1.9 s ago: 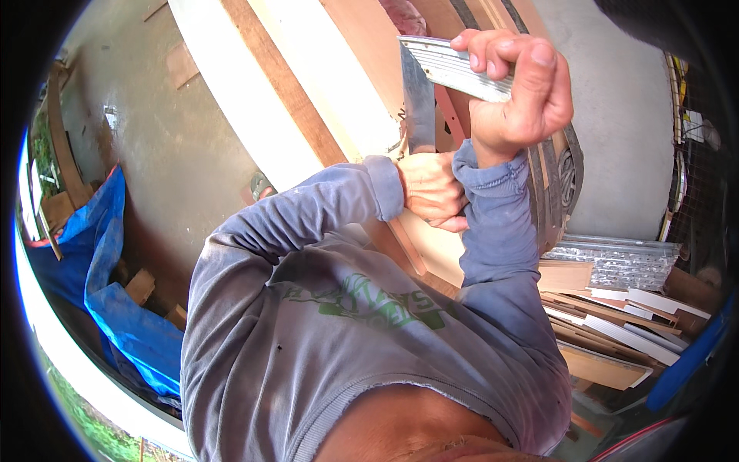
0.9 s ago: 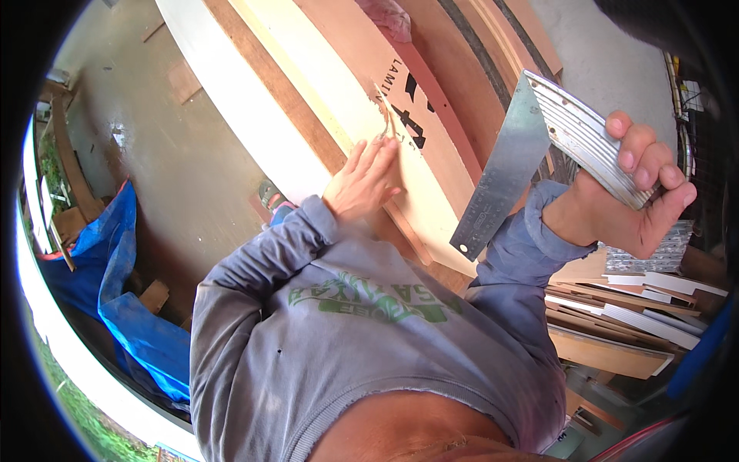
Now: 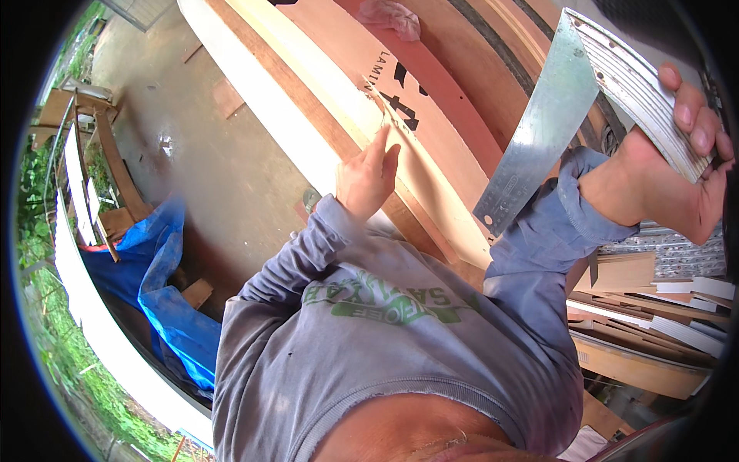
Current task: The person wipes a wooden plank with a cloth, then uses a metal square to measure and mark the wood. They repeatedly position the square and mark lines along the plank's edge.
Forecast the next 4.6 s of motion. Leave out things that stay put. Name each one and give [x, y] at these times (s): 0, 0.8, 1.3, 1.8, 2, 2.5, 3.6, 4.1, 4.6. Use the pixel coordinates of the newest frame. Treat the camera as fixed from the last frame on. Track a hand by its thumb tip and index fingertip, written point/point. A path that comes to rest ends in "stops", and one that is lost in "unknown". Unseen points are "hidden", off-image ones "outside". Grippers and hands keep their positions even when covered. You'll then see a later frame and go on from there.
metal try square: [580, 69] [558, 58] [560, 56] [562, 57] [562, 59] [562, 57] [533, 52] [451, 36] [351, 23]
left hand: [396, 150]/[385, 122] [405, 152]/[398, 150] [395, 131]/[392, 122] [289, 143]/[287, 139] [330, 152]/[331, 142] [393, 181]/[383, 183] [376, 73]/[364, 93] [366, 146]/[357, 150] [454, 175]/[458, 135]

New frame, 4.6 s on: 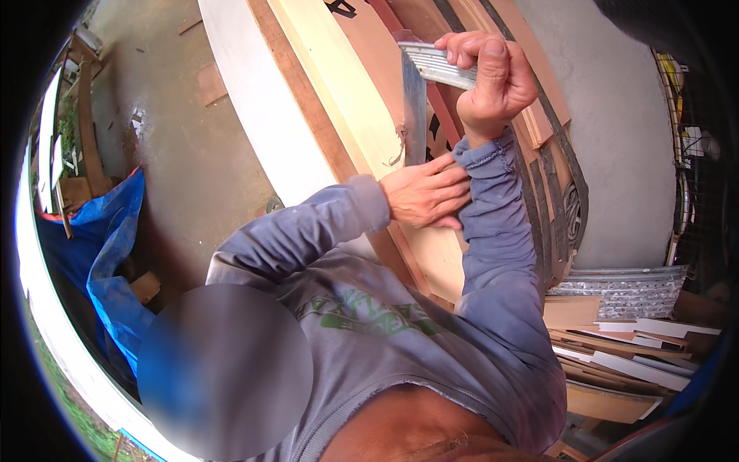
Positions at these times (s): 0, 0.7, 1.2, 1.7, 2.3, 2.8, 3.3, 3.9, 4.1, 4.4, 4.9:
metal try square: [418, 69] [400, 69] [411, 16] [371, 29] [366, 30] [400, 6] [391, 8] outside outside outside outside
left hand: [455, 226]/[467, 192] [460, 222]/[437, 191] [468, 186]/[447, 152] [441, 173]/[420, 157] [448, 155]/[440, 143] [417, 169]/[445, 143] [414, 111]/[424, 107] [416, 89]/[436, 88] [398, 70]/[417, 70] [387, 74]/[414, 72] [372, 36]/[387, 35]
right hand: [501, 44]/[470, 49] [464, 29]/[441, 39] outside outside outside outside outside outside outside outside outside

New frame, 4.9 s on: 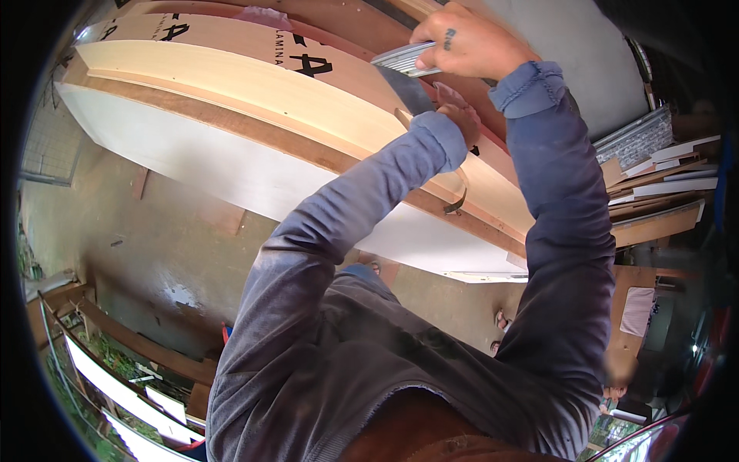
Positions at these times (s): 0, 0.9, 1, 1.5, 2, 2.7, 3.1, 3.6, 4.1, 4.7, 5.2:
metal try square: [397, 69] [360, 85] [364, 84] [337, 29] [317, 51] [331, 64] [301, 28] [281, 17] [251, 39] [227, 17] [198, 5]
left hand: [462, 136]/[462, 124] [437, 147]/[439, 131] [439, 151]/[446, 134] [404, 115]/[413, 98] [401, 126]/[426, 102] [441, 125]/[455, 111] [384, 94]/[392, 86] [367, 79]/[378, 66] [333, 105]/[346, 88] [304, 74]/[323, 61] [285, 55]/[297, 49]
right hand: [417, 61]/[413, 46] [380, 71]/[371, 63] [386, 73]/[375, 61] [360, 17]/[373, 8] [332, 26]/[321, 17] [337, 40]/[333, 32] [308, 14]/[316, 4] outside [247, 16]/[249, 11] outside outside

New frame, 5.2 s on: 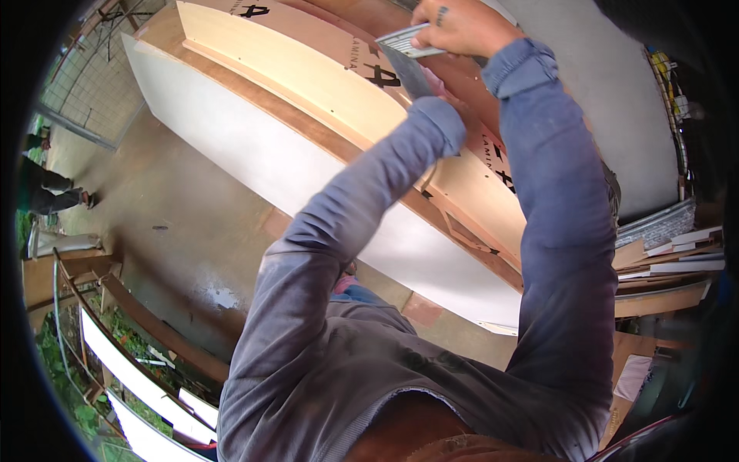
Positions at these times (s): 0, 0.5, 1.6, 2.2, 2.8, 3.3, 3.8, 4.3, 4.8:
metal try square: [398, 50] [380, 39] [352, 51] [319, 29] [296, 16] outside [262, 12] [240, 7] [223, 1]
left hand: [459, 140]/[464, 134] [434, 127]/[447, 110] [440, 111]/[456, 101] [404, 91]/[416, 84] [361, 82]/[380, 71] [322, 57]/[341, 45] [350, 49]/[368, 37] [312, 31]/[330, 19] [283, 31]/[302, 25]
right hand: [418, 41]/[422, 36] [408, 28]/[405, 21] [351, 27]/[351, 17] [314, 10]/[311, 2] outside outside outside outside outside

